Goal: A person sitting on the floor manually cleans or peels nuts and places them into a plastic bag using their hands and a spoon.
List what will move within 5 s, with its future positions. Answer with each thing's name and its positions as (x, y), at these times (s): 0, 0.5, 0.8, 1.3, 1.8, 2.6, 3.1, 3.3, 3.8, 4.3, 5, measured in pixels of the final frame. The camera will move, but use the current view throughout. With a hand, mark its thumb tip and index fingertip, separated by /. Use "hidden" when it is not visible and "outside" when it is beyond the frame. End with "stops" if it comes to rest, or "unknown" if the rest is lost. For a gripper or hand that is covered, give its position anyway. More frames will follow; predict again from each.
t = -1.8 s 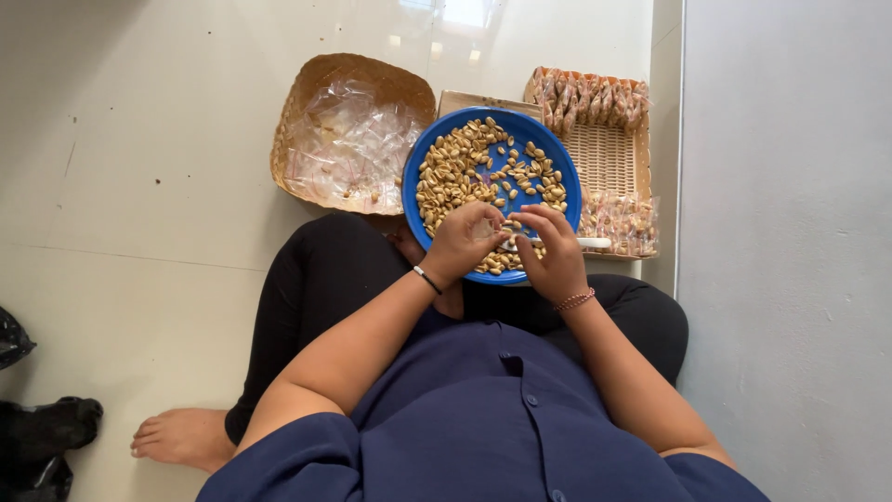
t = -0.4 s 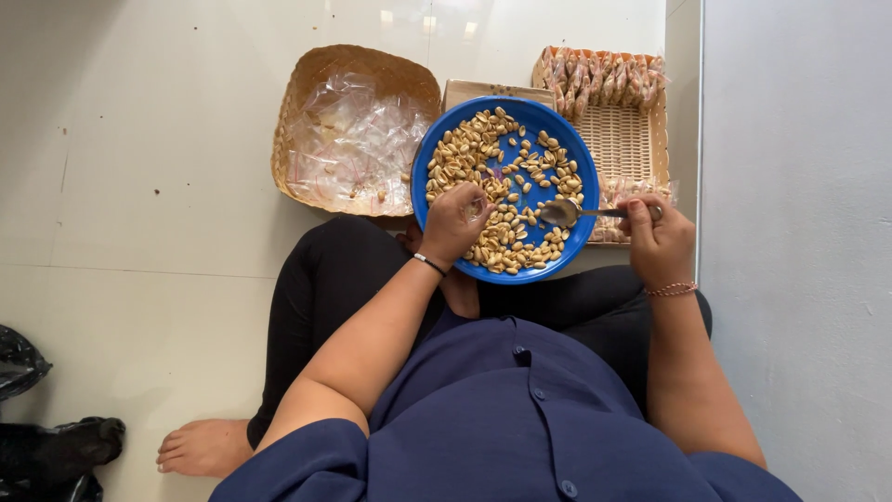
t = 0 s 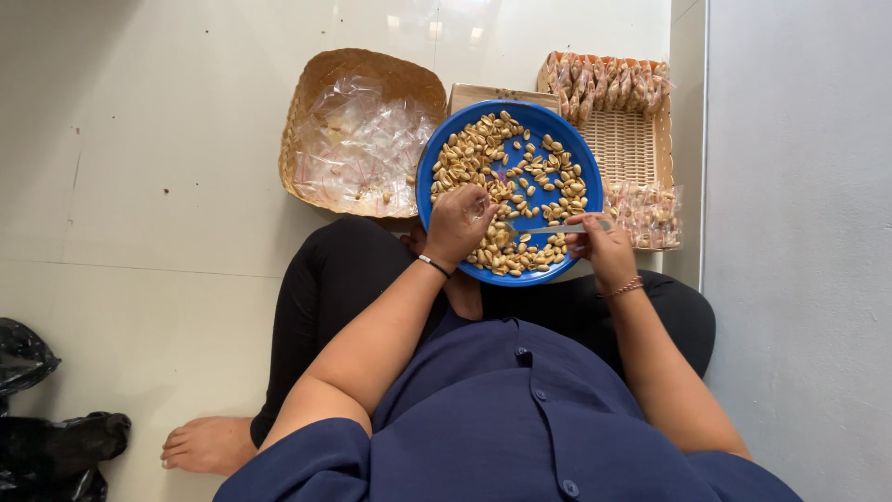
metal spoon: (549, 230) (583, 214) (567, 207) (556, 206) (552, 209) (546, 222) (582, 210) (567, 209) (561, 211) (553, 222) (560, 202)
left hand: (500, 205)/(486, 205) (498, 207)/(485, 206) (491, 216)/(490, 208) (487, 219)/(488, 209) (490, 220)/(490, 205) (498, 209)/(486, 212) (498, 213)/(483, 214) (488, 214)/(485, 212) (495, 220)/(488, 210) (497, 215)/(487, 209) (500, 212)/(487, 209)
right hand: (587, 214)/(572, 219) (649, 192)/(628, 198) (615, 183)/(599, 193) (593, 187)/(579, 196) (587, 196)/(578, 200) (582, 205)/(569, 210) (642, 191)/(626, 197) (613, 188)/(600, 195) (600, 199)/(587, 206) (589, 224)/(576, 222) (606, 204)/(597, 208)

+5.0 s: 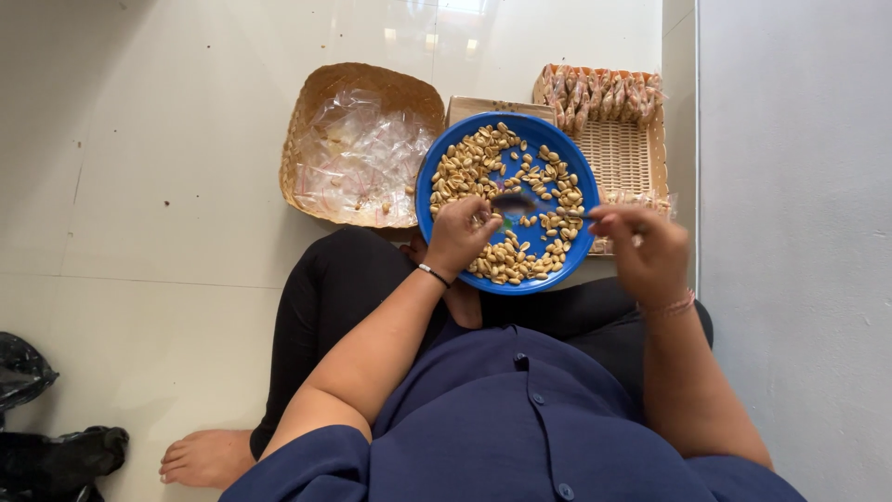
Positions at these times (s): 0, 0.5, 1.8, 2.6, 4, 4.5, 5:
metal spoon: (560, 211) (547, 218) (556, 218) (551, 238) (559, 243) stops
small clear plastic bag: (479, 220) (478, 218) (482, 224) (484, 230) (541, 246) (539, 247) (548, 236)
left hand: (500, 221)/(487, 218) (500, 218)/(484, 217) (496, 225)/(489, 215) (464, 210)/(503, 208) (550, 265)/(548, 231) (539, 262)/(539, 241) (532, 255)/(529, 220)
right hand: (605, 212)/(596, 216) (584, 201)/(571, 208) (609, 201)/(593, 206) (600, 248)/(603, 232) (561, 252)/(564, 250) (553, 257)/(566, 259) (571, 242)/(586, 249)

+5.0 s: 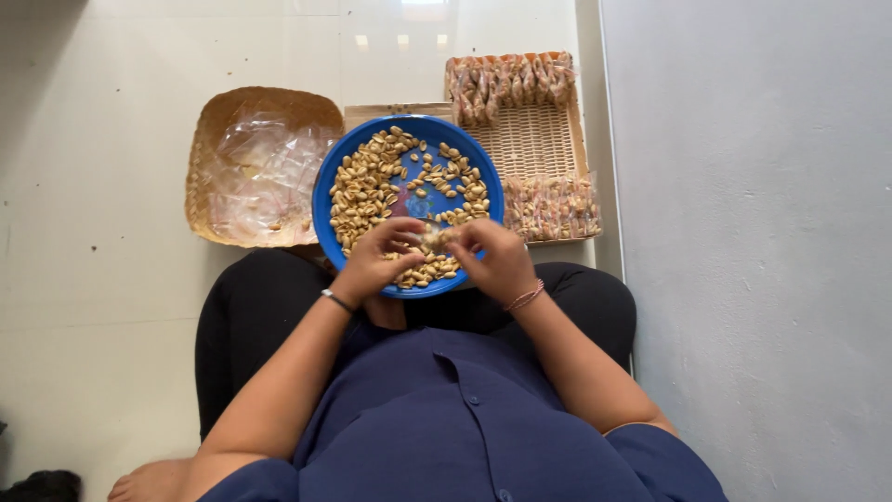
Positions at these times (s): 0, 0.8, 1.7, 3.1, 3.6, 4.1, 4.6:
small clear plastic bag: hidden hidden hidden (271, 182) (411, 206) (433, 241) (426, 248)
left hand: (427, 260)/(421, 225) (274, 257)/(266, 248) (287, 196)/(273, 164) (273, 181)/(271, 178) (401, 227)/(399, 223) (454, 269)/(429, 204) (444, 249)/(433, 217)
right hand: (450, 244)/(464, 250) (498, 196)/(500, 201) (510, 188)/(507, 179) (540, 172)/(537, 167) (466, 207)/(444, 207) (445, 243)/(458, 243) (429, 261)/(437, 241)

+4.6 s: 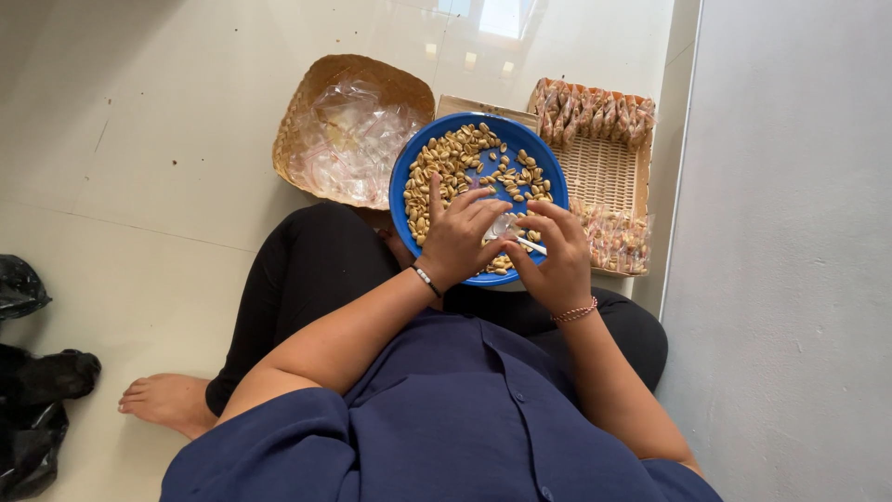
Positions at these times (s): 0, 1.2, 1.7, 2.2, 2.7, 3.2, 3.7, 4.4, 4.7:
metal spoon: (531, 245) (528, 246) (511, 211) (539, 210) (542, 245) (550, 234) (526, 208) (498, 205) (496, 206)
small clear plastic bag: (502, 229) (446, 214) (438, 210) (436, 211) (439, 212) (438, 211) (446, 211) stops
left hand: (513, 237)/(512, 203) (470, 221)/(461, 213) (462, 216)/(452, 210) (461, 214)/(452, 211) (464, 214)/(454, 210) (460, 208)/(449, 204) (457, 215)/(451, 205) stops
right hand: (505, 240)/(519, 222) (572, 250)/(595, 224) (531, 213)/(536, 196) (562, 191)/(547, 203) (560, 221)/(548, 233) (585, 221)/(565, 228) (554, 189)/(539, 197) (504, 189)/(499, 196) (500, 195)/(495, 198)

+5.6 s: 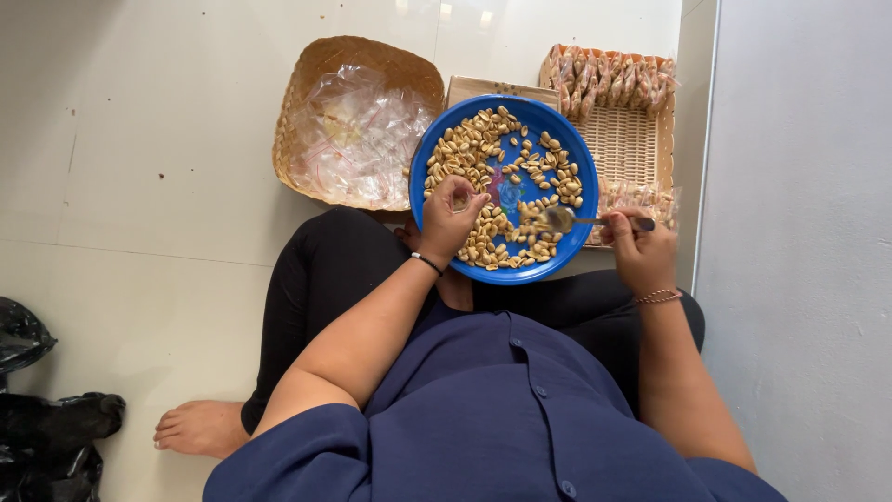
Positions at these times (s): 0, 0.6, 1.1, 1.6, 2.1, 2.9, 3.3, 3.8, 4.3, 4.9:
metal spoon: (596, 220) (573, 227) (584, 207) (570, 207) (571, 208) (598, 205) (571, 237) stops
small clear plastic bag: (461, 201) (479, 204) (492, 208) (491, 212) (490, 211) (483, 207) (486, 210) (487, 218) (515, 228) (525, 222)
left hand: (486, 195)/(473, 194) (506, 201)/(492, 200) (499, 214)/(494, 208) (492, 218)/(493, 206) (494, 215)/(492, 206) (509, 211)/(501, 205) (497, 197)/(499, 203) (464, 188)/(504, 188) (528, 239)/(527, 202) (528, 232)/(528, 215)
right hand: (616, 213)/(606, 220) (603, 212)/(587, 220) (623, 190)/(605, 197) (606, 193)/(590, 199) (603, 196)/(588, 201) (648, 193)/(625, 199) (599, 236)/(597, 231) (629, 228)/(656, 208) (528, 234)/(526, 232) (539, 232)/(541, 229)

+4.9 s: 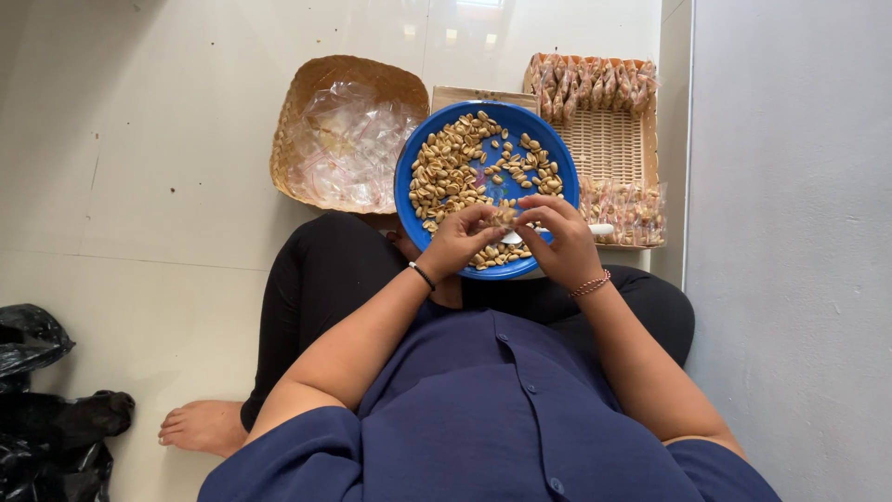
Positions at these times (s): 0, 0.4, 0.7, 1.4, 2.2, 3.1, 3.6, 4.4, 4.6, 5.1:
small clear plastic bag: (503, 219) (503, 222) (500, 229) (498, 236) (499, 238) (491, 248) (494, 242) (604, 189) (684, 158) (648, 164)
left hand: (508, 229)/(508, 212) (500, 227)/(503, 214) (504, 230)/(505, 217) (500, 233)/(503, 222) (495, 228)/(496, 220) (496, 229)/(496, 229) (506, 230)/(503, 231) (473, 239)/(471, 196) (376, 259)/(364, 217) (354, 273)/(351, 258)
right hand: (516, 227)/(518, 224) (509, 233)/(512, 216) (502, 239)/(508, 222) (508, 234)/(508, 236) (515, 224)/(511, 231) (505, 234)/(505, 233) (498, 240)/(503, 234) (598, 192)/(610, 178) (683, 159)/(691, 155) (645, 166)/(655, 163)

